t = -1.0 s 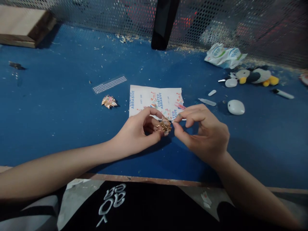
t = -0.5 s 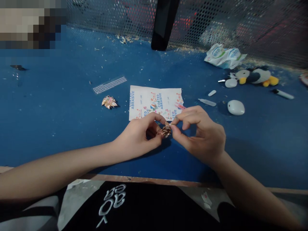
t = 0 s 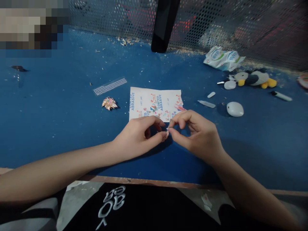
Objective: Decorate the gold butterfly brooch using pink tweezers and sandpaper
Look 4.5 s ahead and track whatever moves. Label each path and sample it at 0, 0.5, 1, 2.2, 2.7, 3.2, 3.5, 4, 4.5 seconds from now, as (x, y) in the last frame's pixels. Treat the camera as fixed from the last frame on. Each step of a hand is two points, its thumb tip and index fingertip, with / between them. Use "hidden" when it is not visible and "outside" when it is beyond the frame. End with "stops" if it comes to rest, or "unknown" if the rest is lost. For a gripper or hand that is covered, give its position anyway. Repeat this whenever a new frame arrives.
pink tweezers: (180, 108) (180, 108) (180, 108) (180, 108) (180, 108) (187, 109) (188, 109) (186, 108) (189, 106)
left hand: (164, 135)/(164, 131) (158, 128)/(157, 130) (145, 115)/(142, 119) unknown
right hand: (171, 129)/(181, 131) (171, 127)/(176, 127) (177, 115)/(174, 108) (187, 106)/(187, 97) (185, 108)/(184, 99) (183, 108)/(180, 108) (185, 108)/(182, 105) (183, 110)/(179, 106) (186, 107)/(183, 104)

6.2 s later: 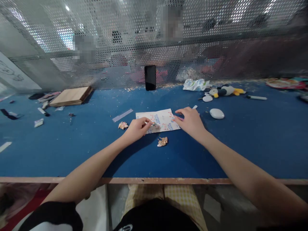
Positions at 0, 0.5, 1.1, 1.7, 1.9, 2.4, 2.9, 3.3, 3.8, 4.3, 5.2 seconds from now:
left hand: (151, 123)/(150, 126) (158, 125)/(157, 131) (151, 123)/(150, 125) (149, 124)/(153, 121) (152, 127)/(154, 122) (153, 123)/(155, 122) (152, 119)/(152, 123) (152, 122)/(152, 124) (154, 119)/(153, 122) (157, 126)/(155, 128) (159, 125)/(157, 125)
right hand: (175, 116)/(174, 115) (160, 127)/(159, 128) (168, 121)/(163, 118) (172, 119)/(169, 114) (172, 121)/(166, 116) (171, 121)/(166, 117) (171, 122)/(166, 117) (171, 121)/(166, 117) (167, 122)/(163, 123) (159, 125)/(158, 126) (160, 124)/(161, 127)

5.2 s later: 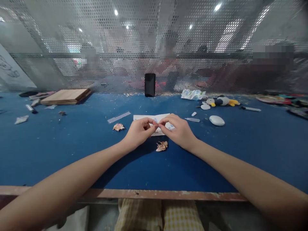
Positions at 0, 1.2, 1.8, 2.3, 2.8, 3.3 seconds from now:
left hand: (158, 126)/(156, 127) (155, 134)/(151, 136) (157, 129)/(156, 132) (156, 128)/(156, 132) (156, 126)/(156, 130) (159, 125)/(157, 130)
right hand: (160, 125)/(160, 127) (158, 133)/(158, 135) (163, 127)/(162, 129) (160, 128)/(158, 129) (159, 127)/(158, 128) (160, 126)/(161, 127)

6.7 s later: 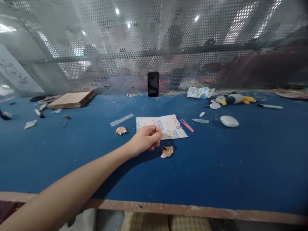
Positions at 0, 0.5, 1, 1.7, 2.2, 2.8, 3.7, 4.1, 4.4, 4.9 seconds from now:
pink tweezers: (187, 126) (187, 126) (187, 126) (191, 122) (176, 110) (175, 132) (180, 126) (178, 132) (176, 134) (180, 132)
left hand: (163, 133)/(159, 138) (165, 134)/(160, 138) (164, 135)/(160, 138) (153, 128)/(153, 132) (157, 123)/(155, 129) (161, 126)/(156, 134) (170, 125)/(164, 130) (175, 131)/(170, 137) (172, 132)/(167, 139) (169, 130)/(164, 138)

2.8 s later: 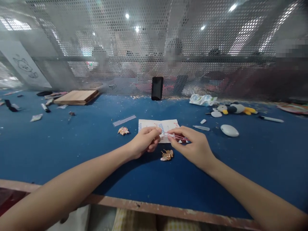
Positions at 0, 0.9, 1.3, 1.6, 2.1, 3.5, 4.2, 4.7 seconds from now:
pink tweezers: (176, 137) (182, 131) (180, 137) (177, 138) (181, 137) (185, 140) (183, 140) (183, 140)
left hand: (163, 130)/(158, 137) (172, 129)/(166, 134) (176, 136)/(171, 141) (173, 137)/(168, 143) (171, 134)/(166, 141) (173, 136)/(169, 142) (173, 137)/(167, 144) (173, 136)/(168, 145)
right hand: (171, 137)/(167, 134) (173, 130)/(171, 128) (176, 136)/(170, 135) (174, 138)/(169, 139) (177, 138)/(175, 136) (182, 141)/(180, 140) stops

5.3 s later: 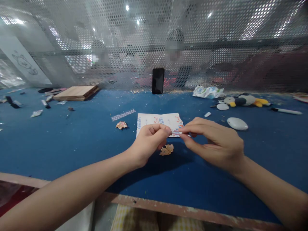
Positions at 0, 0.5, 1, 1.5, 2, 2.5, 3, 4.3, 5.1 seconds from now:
pink tweezers: (183, 133) (183, 133) (182, 132) (182, 132) (182, 132) (182, 131) (184, 128) (178, 144) (176, 154)
left hand: (172, 129)/(168, 138) (172, 129)/(167, 139) (172, 128)/(167, 137) (172, 129)/(168, 138) (172, 129)/(168, 137) (172, 127)/(168, 135) (160, 130)/(159, 135) (159, 169)/(155, 171) (159, 182)/(165, 172)
right hand: (182, 135)/(178, 134) (182, 134)/(178, 134) (182, 134)/(179, 134) (182, 133)/(178, 133) (182, 133)/(178, 133) (182, 133)/(178, 133) (182, 130)/(180, 130) (175, 147)/(172, 148) (174, 156)/(170, 159)

